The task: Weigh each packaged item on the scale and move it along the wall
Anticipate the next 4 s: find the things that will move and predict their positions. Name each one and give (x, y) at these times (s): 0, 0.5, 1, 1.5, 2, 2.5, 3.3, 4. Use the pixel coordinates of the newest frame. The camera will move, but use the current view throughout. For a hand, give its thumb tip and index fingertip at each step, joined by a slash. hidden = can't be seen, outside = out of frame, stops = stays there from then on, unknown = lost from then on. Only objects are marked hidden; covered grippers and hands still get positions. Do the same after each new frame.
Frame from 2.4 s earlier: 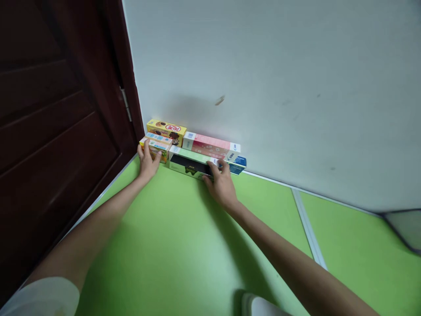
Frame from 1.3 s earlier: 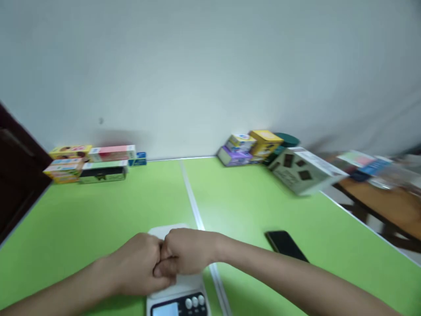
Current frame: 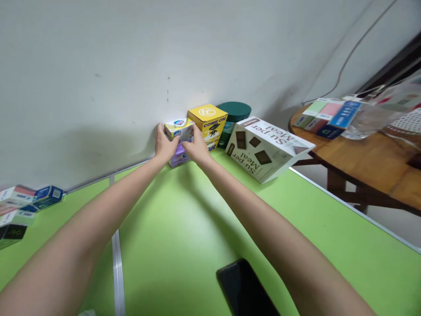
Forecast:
yellow and white soap box: (178, 129) (173, 131) (122, 206) outside outside outside outside outside
left hand: (177, 138)/(163, 122) (174, 141)/(160, 125) (135, 225)/(116, 189) outside outside outside outside outside
right hand: (183, 143)/(189, 123) (180, 143)/(185, 129) (155, 223)/(153, 196) outside outside outside outside outside

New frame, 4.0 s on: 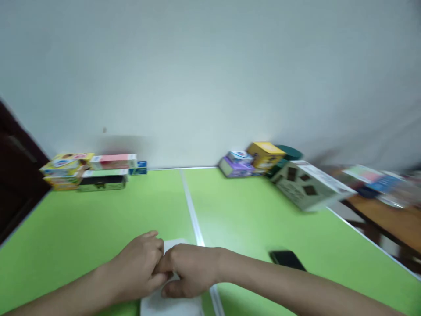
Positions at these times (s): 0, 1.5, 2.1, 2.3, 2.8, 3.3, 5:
white and blue soap box: (240, 157) (230, 163) (182, 262) (176, 271) (170, 263) (103, 187) (94, 171)
right hand: (170, 298)/(166, 292) (241, 170)/(246, 158) (206, 286)/(197, 252) (196, 302)/(187, 257) (175, 273)/(170, 266) (107, 196)/(105, 188) unknown

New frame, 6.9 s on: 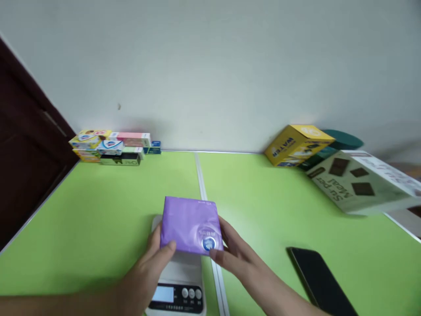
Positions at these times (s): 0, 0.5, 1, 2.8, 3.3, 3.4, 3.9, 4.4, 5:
purple tissue pack: (191, 226) (187, 249) (163, 216) (93, 128) (88, 126) stops
right hand: (209, 247)/(205, 211) (203, 242)/(203, 224) (155, 224)/(168, 203) (94, 140)/(98, 120) (127, 191)/(120, 194) (140, 221)/(131, 227) outside (314, 177)/(305, 165) (329, 154)/(327, 141)

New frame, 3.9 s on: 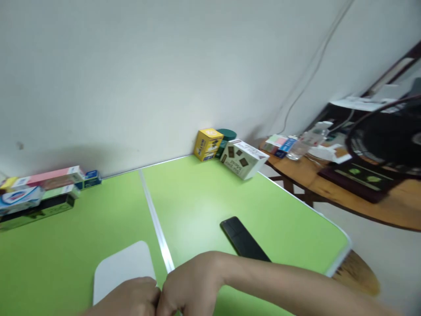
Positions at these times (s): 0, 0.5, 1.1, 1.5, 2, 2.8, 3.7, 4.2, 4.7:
yellow cube-shaped box: (208, 144) (208, 144) (212, 141) (214, 146) (202, 177) (131, 260) outside outside outside
left hand: outside (208, 168)/(208, 160) (214, 149)/(217, 142) (213, 152)/(216, 139) (206, 185)/(205, 157) outside/(89, 230) outside outside outside
right hand: outside (218, 167)/(212, 159) (223, 147)/(220, 139) (223, 152)/(220, 150) (218, 177)/(216, 175) (139, 315)/(132, 227) outside outside outside

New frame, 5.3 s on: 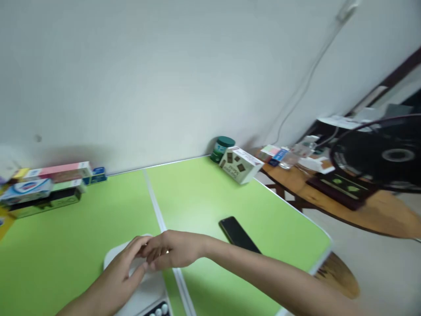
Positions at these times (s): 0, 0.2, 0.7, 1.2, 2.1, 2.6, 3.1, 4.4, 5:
white Super Meal box: (240, 164) (240, 164) (243, 164) (232, 181) (152, 252) (138, 225) (44, 207) hidden hidden
left hand: (150, 260)/(156, 236) (219, 223)/(222, 204) (239, 171)/(236, 158) (221, 184)/(213, 169) outside/(100, 248) (73, 285)/(76, 251) (56, 243)/(42, 219) (198, 230)/(208, 212) (218, 169)/(215, 158)
right hand: (150, 272)/(140, 263) (221, 215)/(214, 217) (252, 169)/(265, 165) (252, 184)/(250, 175) (177, 259)/(168, 219) (145, 241)/(138, 217) (51, 216)/(61, 194) (215, 217)/(204, 212) (228, 168)/(230, 161)

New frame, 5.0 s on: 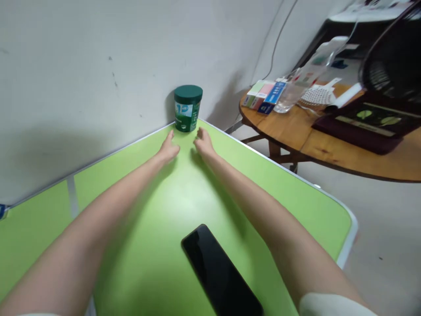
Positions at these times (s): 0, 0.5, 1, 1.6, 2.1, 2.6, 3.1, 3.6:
dark green lidded tub: (187, 108) (188, 108) (174, 154) hidden outside hidden hidden outside
right hand: (194, 142)/(198, 128) (189, 128)/(188, 115) (175, 175)/(173, 153) unknown

